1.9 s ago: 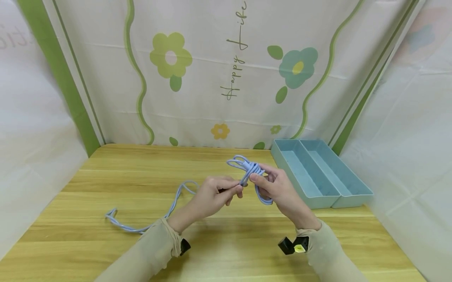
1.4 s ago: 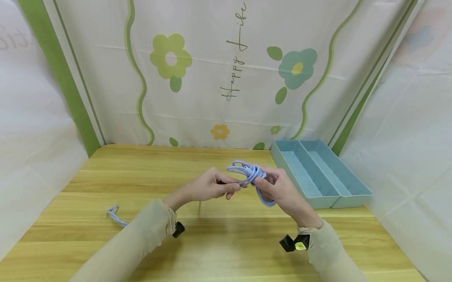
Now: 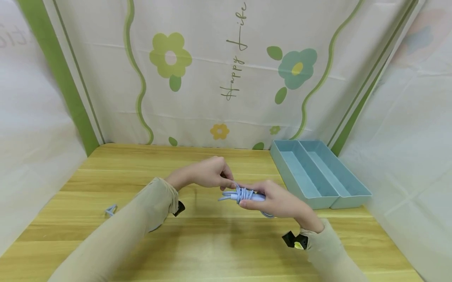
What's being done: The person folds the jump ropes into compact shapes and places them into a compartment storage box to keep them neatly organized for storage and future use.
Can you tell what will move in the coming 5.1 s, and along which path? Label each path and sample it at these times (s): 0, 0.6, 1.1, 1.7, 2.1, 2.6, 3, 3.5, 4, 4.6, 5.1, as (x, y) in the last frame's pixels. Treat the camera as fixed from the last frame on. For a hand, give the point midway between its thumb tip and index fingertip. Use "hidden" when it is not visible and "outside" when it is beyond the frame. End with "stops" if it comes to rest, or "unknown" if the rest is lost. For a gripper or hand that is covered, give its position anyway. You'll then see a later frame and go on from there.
light blue jump rope: (246, 195) (246, 190) (252, 174) (257, 168) (258, 164) (259, 161) (258, 161) (256, 169) (255, 172) (252, 181) (245, 195)
left hand: (231, 191) (239, 184) (241, 179) (249, 171) (249, 172) (249, 175) (248, 177) (245, 189) (244, 192) (239, 199) (233, 205)
right hand: (237, 197) (237, 193) (244, 180) (249, 169) (252, 167) (256, 167) (257, 167) (254, 177) (252, 179) (248, 187) (242, 202)

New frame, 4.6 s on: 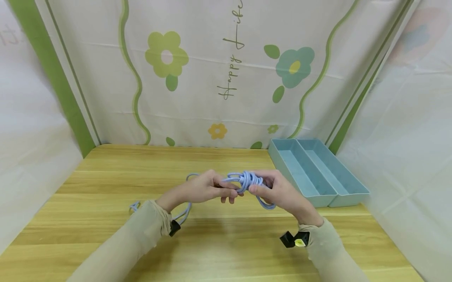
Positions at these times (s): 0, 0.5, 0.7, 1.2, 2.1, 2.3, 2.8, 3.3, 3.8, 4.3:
light blue jump rope: (249, 181) (243, 194) (242, 195) (239, 208) (240, 193) (239, 192) (242, 189) (249, 180) (252, 175) (254, 168)
left hand: (236, 199) (231, 205) (228, 207) (227, 207) (228, 184) (228, 183) (229, 180) (239, 178) (247, 173) (247, 170)
right hand: (246, 187) (240, 202) (240, 203) (236, 216) (236, 201) (236, 201) (235, 196) (243, 187) (244, 178) (247, 174)

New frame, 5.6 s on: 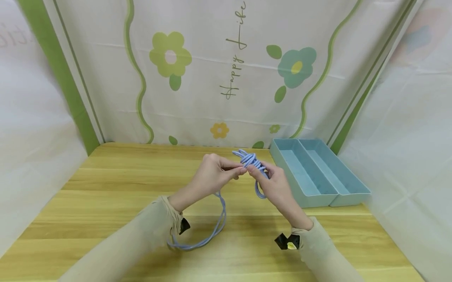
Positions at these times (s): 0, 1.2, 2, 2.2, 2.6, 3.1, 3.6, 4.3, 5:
light blue jump rope: (253, 163) (251, 164) (251, 164) (251, 163) (251, 165) (248, 172) (243, 192) (241, 192) (241, 184)
left hand: (246, 171) (244, 178) (240, 180) (240, 179) (238, 180) (232, 184) (233, 188) (234, 181) (238, 175)
right hand: (248, 169) (250, 163) (249, 164) (249, 165) (249, 167) (246, 174) (240, 195) (236, 194) (238, 188)

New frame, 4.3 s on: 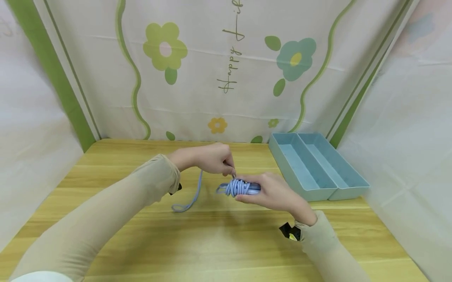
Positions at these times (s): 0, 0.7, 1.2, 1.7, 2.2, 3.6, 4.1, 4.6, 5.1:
light blue jump rope: (239, 188) (239, 180) (239, 181) (249, 174) (253, 165) (254, 161) (251, 161) stops
left hand: (232, 177) (236, 171) (235, 171) (241, 170) (248, 164) (248, 166) (244, 167) stops
right hand: (234, 191) (237, 184) (238, 179) (242, 171) (246, 163) (248, 160) stops

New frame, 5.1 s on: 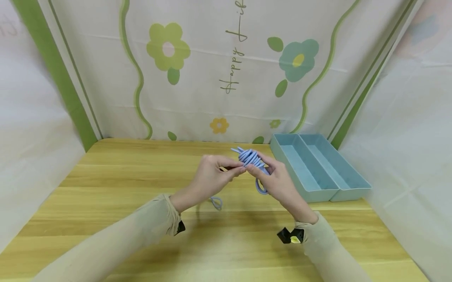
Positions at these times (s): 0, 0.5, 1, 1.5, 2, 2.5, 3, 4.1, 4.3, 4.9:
light blue jump rope: (252, 160) (252, 160) (253, 160) (254, 159) (253, 160) (253, 164) (251, 168) (244, 180) stops
left hand: (246, 169) (246, 171) (246, 174) (247, 176) (244, 185) (239, 187) (238, 185) (234, 178) (231, 179) (243, 172)
right hand: (249, 159) (250, 160) (250, 160) (252, 159) (250, 160) (250, 164) (248, 170) (242, 178) stops

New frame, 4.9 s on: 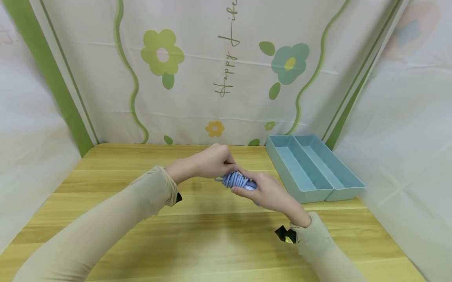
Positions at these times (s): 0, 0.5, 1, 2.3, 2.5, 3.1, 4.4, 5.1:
light blue jump rope: (237, 180) (248, 167) (251, 164) (250, 162) (251, 162) (248, 161) (244, 164) (244, 168)
left hand: (237, 173) (240, 163) (242, 159) (241, 163) (242, 164) (239, 169) (233, 182) (233, 193)
right hand: (233, 179) (242, 164) (243, 161) (246, 160) (246, 160) (244, 161) (242, 164) (240, 169)

